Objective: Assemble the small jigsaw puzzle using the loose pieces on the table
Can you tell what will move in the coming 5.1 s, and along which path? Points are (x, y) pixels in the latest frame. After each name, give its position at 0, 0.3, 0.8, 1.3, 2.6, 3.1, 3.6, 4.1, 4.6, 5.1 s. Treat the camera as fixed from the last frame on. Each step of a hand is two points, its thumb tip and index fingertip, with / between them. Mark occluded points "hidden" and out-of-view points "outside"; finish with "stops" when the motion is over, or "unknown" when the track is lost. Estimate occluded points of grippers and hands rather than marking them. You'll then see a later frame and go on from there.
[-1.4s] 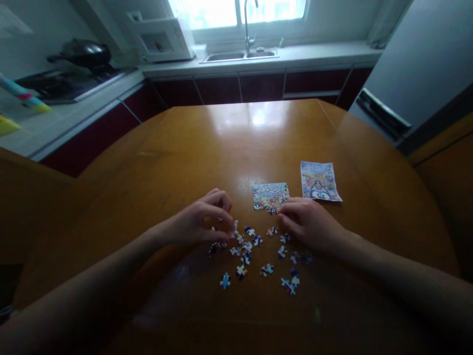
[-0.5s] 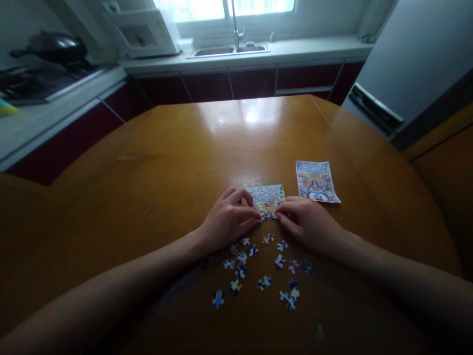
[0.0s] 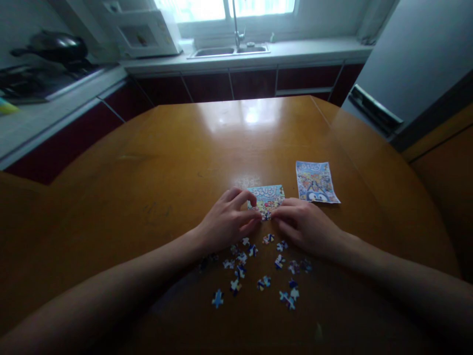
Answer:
pale multicolored puzzle piece: hidden hidden hidden hidden (227, 232) (227, 232) (227, 232) (226, 234) (225, 225) (229, 221)
left hand: (258, 220)/(262, 219) (248, 210)/(257, 209) (245, 217)/(261, 219) (246, 211)/(261, 210) (237, 189)/(241, 193) (235, 188)/(241, 191) (233, 186)/(238, 189) (225, 236)/(228, 238) (222, 221)/(226, 227) (228, 222)/(227, 224)
right hand: (279, 222)/(273, 227) (274, 229)/(268, 233) (272, 228)/(262, 226) (281, 215)/(271, 215) (292, 218)/(298, 223) (292, 212)/(298, 219) (292, 210)/(298, 217) stops

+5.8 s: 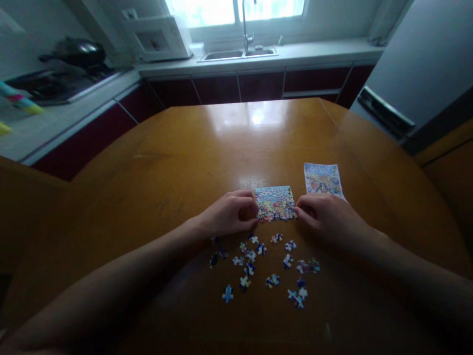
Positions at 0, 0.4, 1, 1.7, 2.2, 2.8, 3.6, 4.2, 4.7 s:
left hand: (256, 221)/(255, 221) (258, 221)/(259, 220) (256, 221)/(259, 222) (255, 222)/(259, 223) (252, 218)/(258, 219) (246, 205)/(258, 205) (251, 221)/(264, 221) (251, 212)/(264, 213) (251, 202)/(262, 195)
right hand: (298, 209)/(303, 218) (295, 213)/(300, 222) (276, 226)/(264, 221) (276, 224)/(265, 217) (281, 225)/(265, 221) (294, 206)/(278, 203) (277, 241)/(276, 205) (276, 234)/(274, 199) (308, 192)/(297, 193)

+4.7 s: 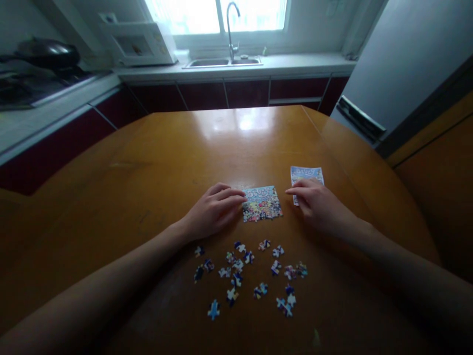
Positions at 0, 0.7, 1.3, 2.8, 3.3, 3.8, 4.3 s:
left hand: (238, 210)/(249, 203) (235, 202)/(244, 201) (232, 196)/(238, 196) (233, 198)/(238, 198) (230, 196)/(237, 187) (231, 196)/(237, 194) (231, 196)/(237, 195)
right hand: (294, 197)/(284, 198) (284, 222)/(281, 224) (288, 221)/(291, 230) (289, 219)/(290, 228) stops

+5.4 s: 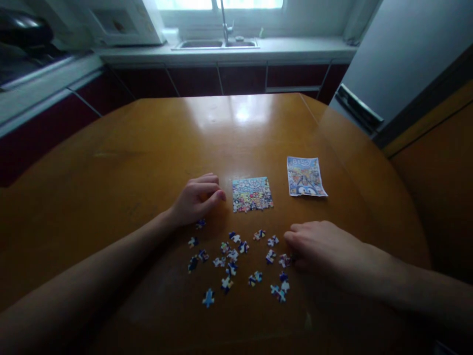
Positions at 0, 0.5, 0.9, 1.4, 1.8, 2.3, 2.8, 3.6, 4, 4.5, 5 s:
dark blue-green puzzle piece: (294, 259) (281, 229) (270, 210) stops
right hand: (299, 259)/(299, 260) (289, 229)/(287, 235) (272, 211)/(271, 212) (280, 207)/(273, 211) (279, 210)/(270, 214) (279, 212)/(272, 219) (279, 211)/(272, 216) (280, 212)/(272, 217) (282, 221)/(283, 226) stops

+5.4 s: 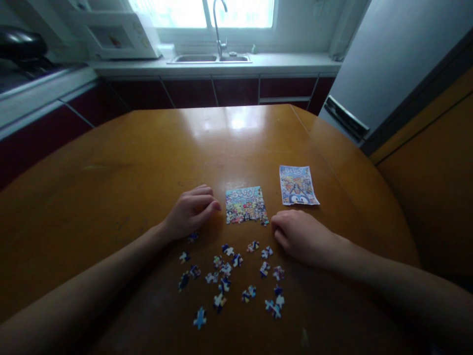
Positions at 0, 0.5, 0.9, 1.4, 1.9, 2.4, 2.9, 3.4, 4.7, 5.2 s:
blue and cream puzzle piece: (248, 294) (248, 294) (248, 294) (248, 296) (258, 223) stops
left hand: (218, 204)/(216, 214) (219, 205)/(218, 215) (219, 205)/(219, 215) (219, 205)/(219, 215) (219, 205)/(219, 215) (226, 218)/(233, 217) (242, 249)/(255, 227) (243, 248)/(255, 226) (214, 197)/(225, 200) (211, 195)/(223, 201)
right hand: (278, 231)/(281, 240) (279, 231)/(280, 240) (267, 261)/(263, 265) (256, 295)/(260, 300) (265, 224)/(263, 225) (265, 224)/(264, 227) (263, 224)/(262, 229) (270, 217)/(263, 222) (262, 224)/(254, 229) (270, 221)/(267, 229)

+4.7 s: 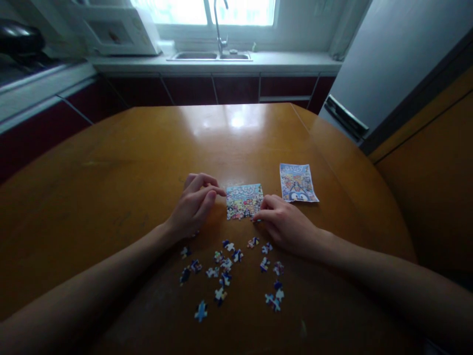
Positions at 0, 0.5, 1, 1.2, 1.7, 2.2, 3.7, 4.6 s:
pale patterned puzzle piece: (218, 256) (218, 256) (218, 256) (218, 256) (218, 256) (218, 256) (218, 256) (248, 220)
left hand: (215, 193)/(226, 197) (212, 191)/(223, 197) (212, 190)/(223, 198) (212, 190)/(222, 199) (213, 190)/(222, 199) (213, 190)/(222, 198) (213, 259)/(218, 259) (251, 221)/(251, 220)
right hand: (262, 221)/(254, 225) (270, 218)/(267, 225) (278, 217)/(280, 226) stops

